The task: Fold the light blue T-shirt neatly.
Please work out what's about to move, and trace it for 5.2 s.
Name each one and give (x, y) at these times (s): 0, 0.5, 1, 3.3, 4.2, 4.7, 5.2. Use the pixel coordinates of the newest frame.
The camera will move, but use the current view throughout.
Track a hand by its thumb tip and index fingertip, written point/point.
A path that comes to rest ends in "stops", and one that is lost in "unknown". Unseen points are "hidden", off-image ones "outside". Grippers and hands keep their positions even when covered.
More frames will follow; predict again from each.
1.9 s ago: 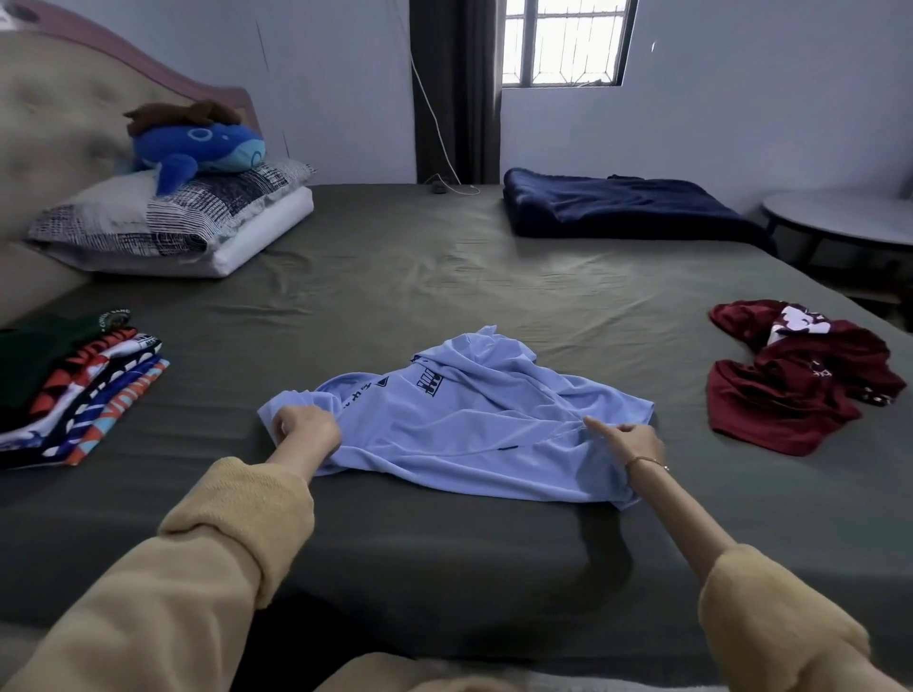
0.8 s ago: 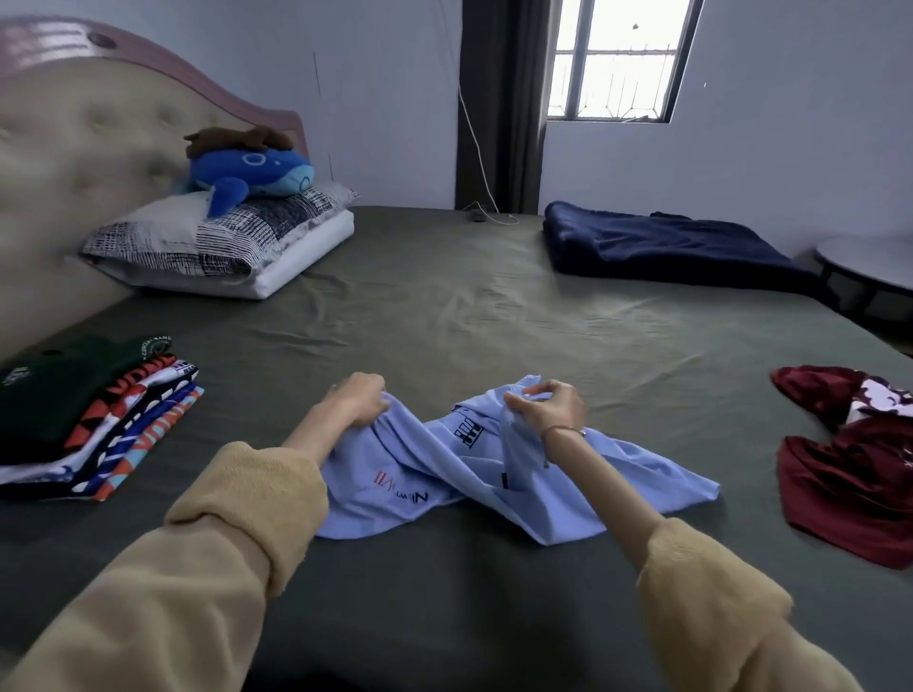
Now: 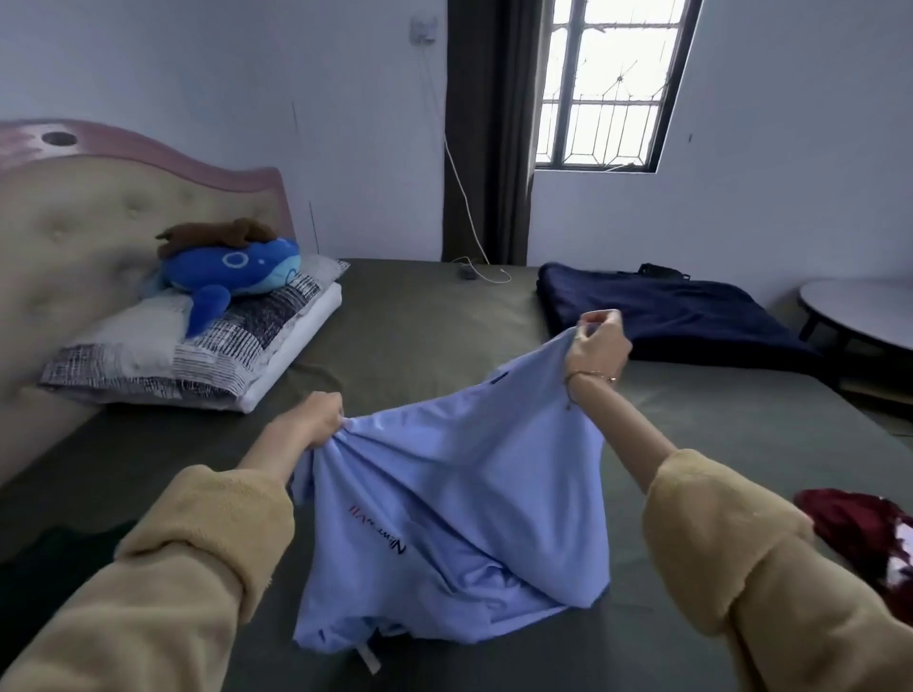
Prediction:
light blue T-shirt: (464, 507) (505, 392) (507, 367) (508, 578) (492, 572) (482, 577) (470, 587)
left hand: (336, 414)/(330, 416) (370, 333)/(368, 331) (380, 273)/(378, 281) (413, 648)/(411, 661) outside (316, 614)/(288, 630) (239, 646)/(239, 648)
right hand: (593, 324)/(590, 320) (714, 266)/(707, 272) (631, 251)/(626, 242) outside (347, 650)/(331, 644) (342, 666)/(320, 652) (329, 677)/(317, 661)

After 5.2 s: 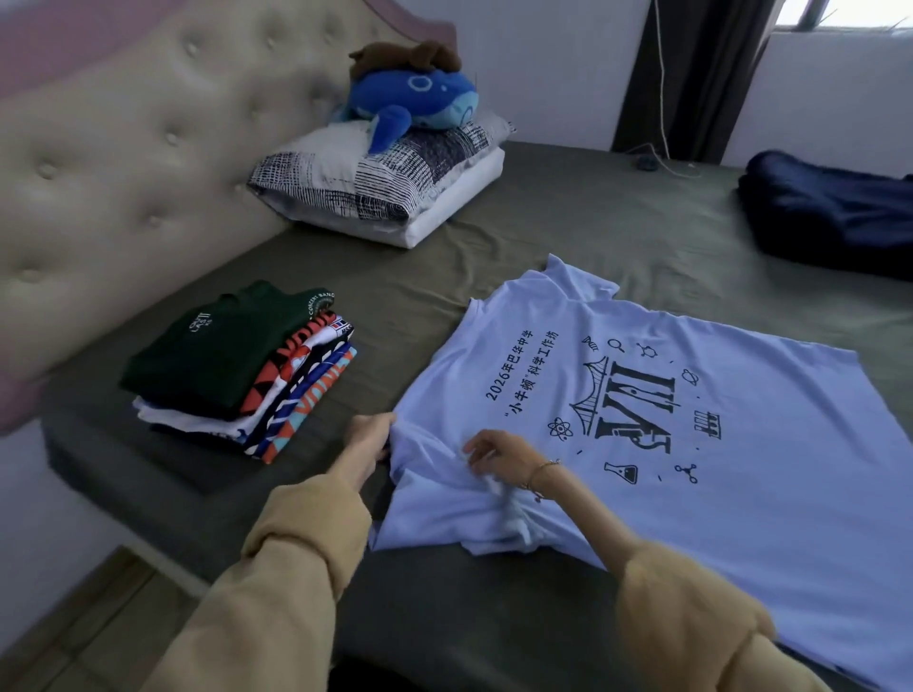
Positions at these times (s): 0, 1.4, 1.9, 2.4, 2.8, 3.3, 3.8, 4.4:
light blue T-shirt: (642, 435) (670, 468) (659, 461) (649, 455) (643, 448) (618, 417) (558, 402) (578, 396)
left hand: (397, 421)/(395, 426) (419, 562)/(411, 554) (399, 523)/(394, 533) (402, 457)/(391, 480) (392, 439)/(385, 467) (420, 370)/(408, 396) (414, 373)/(413, 376) (412, 370)/(408, 366)
right hand: (479, 468)/(467, 453) (510, 567)/(539, 574) (521, 543)/(506, 532) (429, 593)/(434, 586) (448, 564)/(438, 569) (506, 379)/(496, 373) (474, 310)/(479, 307) (467, 325)/(464, 315)

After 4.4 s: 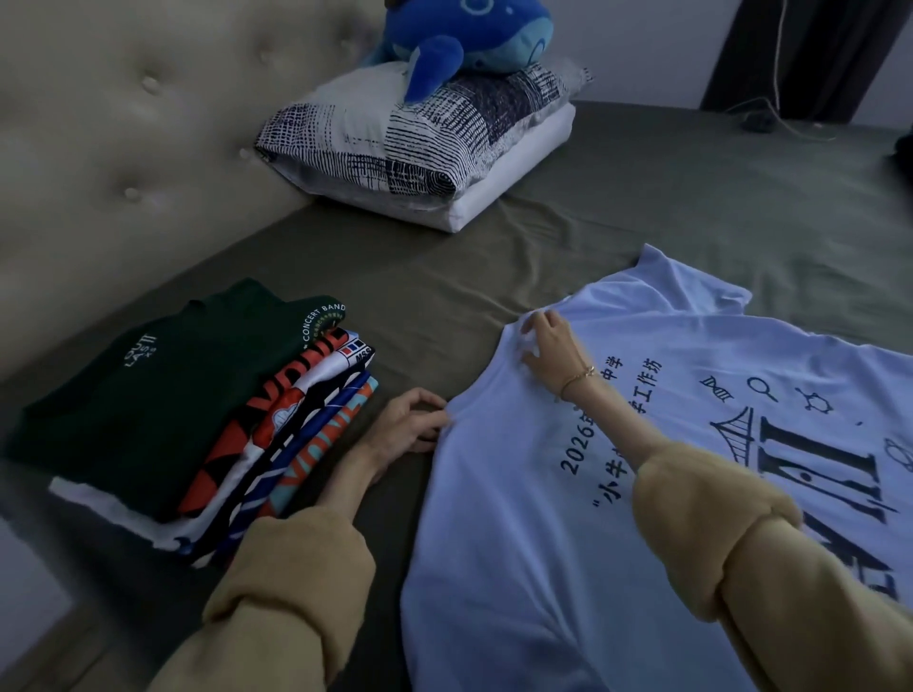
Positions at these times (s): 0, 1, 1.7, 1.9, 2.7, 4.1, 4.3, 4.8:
light blue T-shirt: (713, 478) (862, 625) (885, 657) (891, 661) outside outside outside outside
left hand: (454, 416)/(449, 410) (422, 532)/(404, 562) (407, 542)/(401, 563) (409, 540)/(402, 564) (407, 536)/(390, 531) (395, 599)/(373, 630) (398, 603)/(369, 563) (607, 635)/(585, 546)
right hand: (533, 347)/(529, 332) outside outside outside outside outside outside outside/(885, 651)

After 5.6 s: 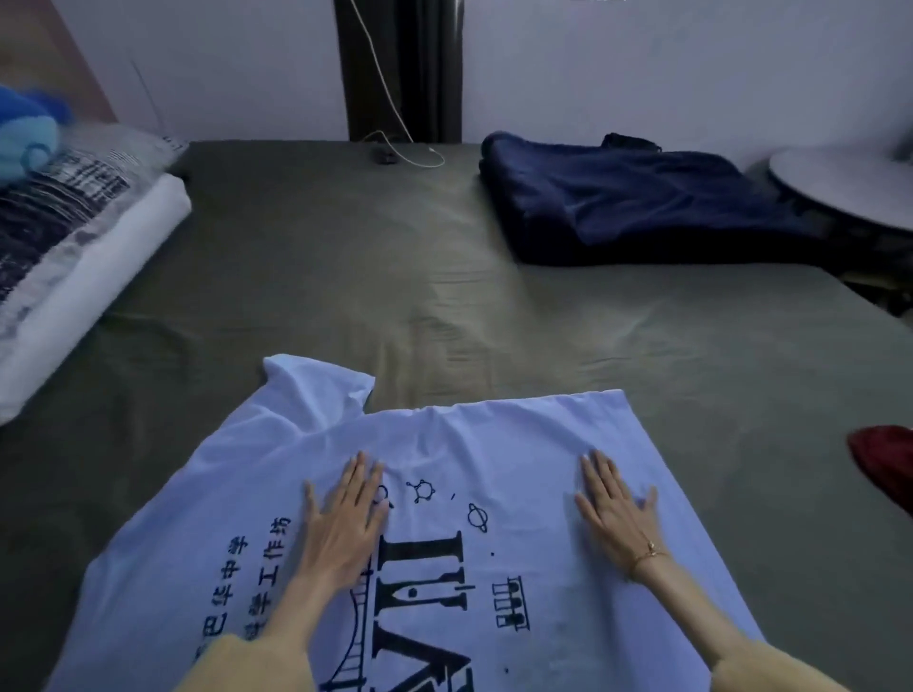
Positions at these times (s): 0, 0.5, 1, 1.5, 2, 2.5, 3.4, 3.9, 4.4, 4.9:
light blue T-shirt: (421, 556) (437, 499) (444, 481) (444, 480) (442, 476) (398, 462) (373, 467) (384, 463) (393, 475) (379, 475)
left hand: (389, 490)/(367, 458) (343, 392)/(359, 376) (351, 356)/(356, 348) (352, 354)/(357, 355) (260, 359)/(262, 381) (276, 344)/(278, 368) (270, 371)/(267, 383) (271, 372)/(268, 386) (269, 370)/(270, 385) (251, 383)/(243, 400)
right hand: (583, 495)/(601, 450) (583, 395)/(577, 383) (604, 393)/(594, 375) (614, 394)/(608, 372) (467, 360)/(468, 369) (379, 357)/(381, 353) (353, 327)/(363, 344) (381, 355)/(401, 353) (387, 368)/(408, 357) (324, 376)/(324, 367)

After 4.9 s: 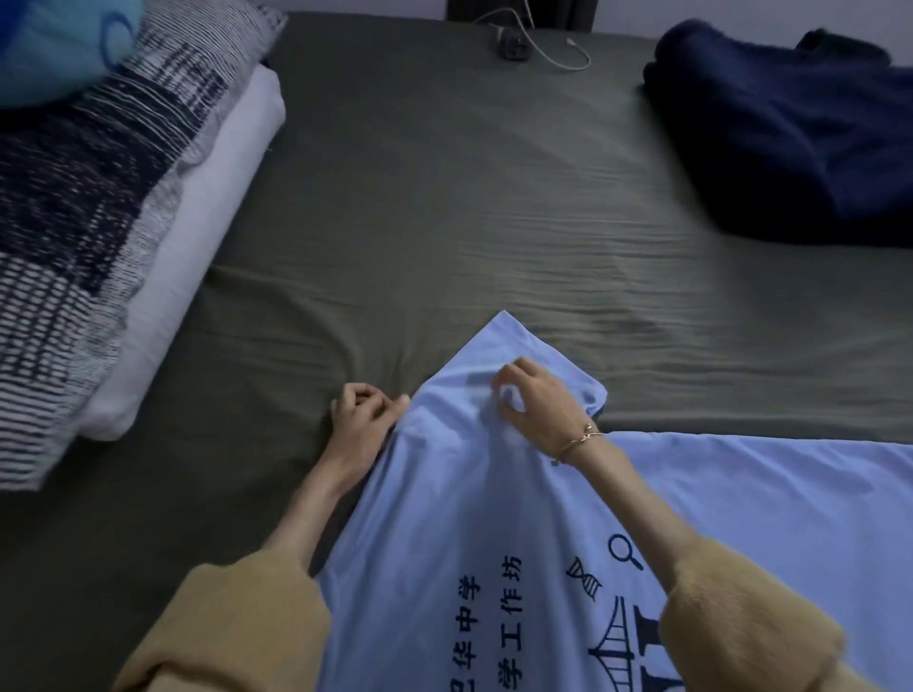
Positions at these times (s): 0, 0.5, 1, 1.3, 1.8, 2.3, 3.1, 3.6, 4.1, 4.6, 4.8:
light blue T-shirt: (599, 564) (568, 585) (593, 610) (615, 635) outside outside outside outside outside outside outside
left hand: (406, 398)/(400, 424) (375, 440)/(371, 465) (363, 458)/(360, 473) (358, 453)/(358, 474) (332, 538)/(331, 565) outside outside outside outside outside outside
right hand: (500, 399)/(495, 382) (435, 430)/(442, 366) (389, 538)/(378, 467) (365, 619)/(353, 533) outside outside outside outside outside outside outside

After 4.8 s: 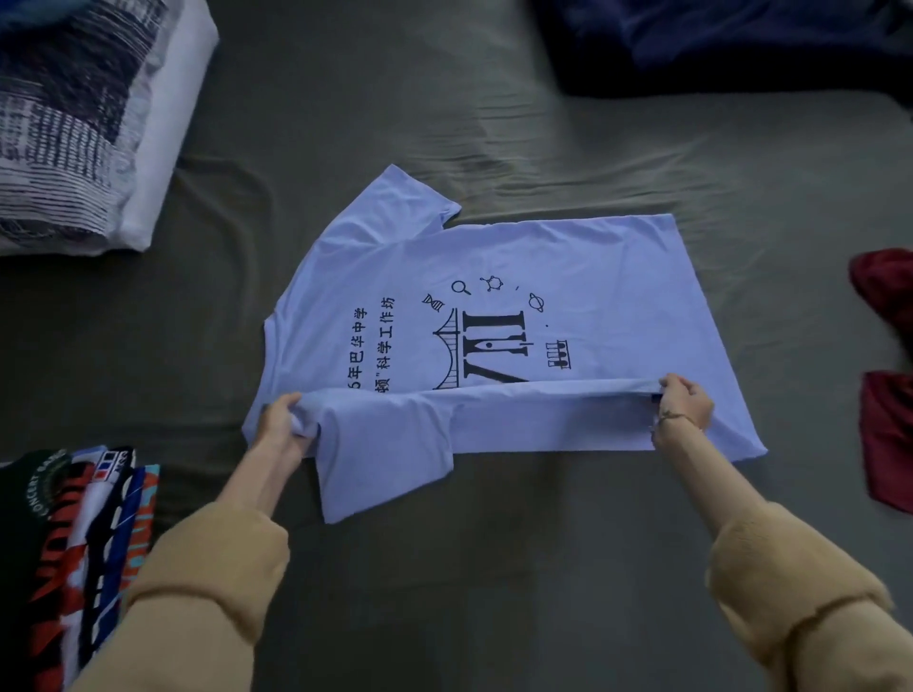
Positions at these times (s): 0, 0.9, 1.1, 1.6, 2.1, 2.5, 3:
light blue T-shirt: (499, 342) (497, 329) (501, 322) (498, 322) (495, 321) (484, 318) (480, 316)
left hand: (304, 395)/(304, 399) (482, 365)/(489, 346) (478, 335)/(483, 336) (459, 341)/(462, 333) (322, 374)/(299, 393) (315, 330)/(328, 335) (322, 337)/(314, 317)
right hand: (662, 382)/(662, 376) (696, 359)/(683, 336) (697, 336)/(681, 329) (590, 349)/(580, 346) (420, 365)/(443, 375) (429, 350)/(428, 346) (429, 335)/(448, 331)

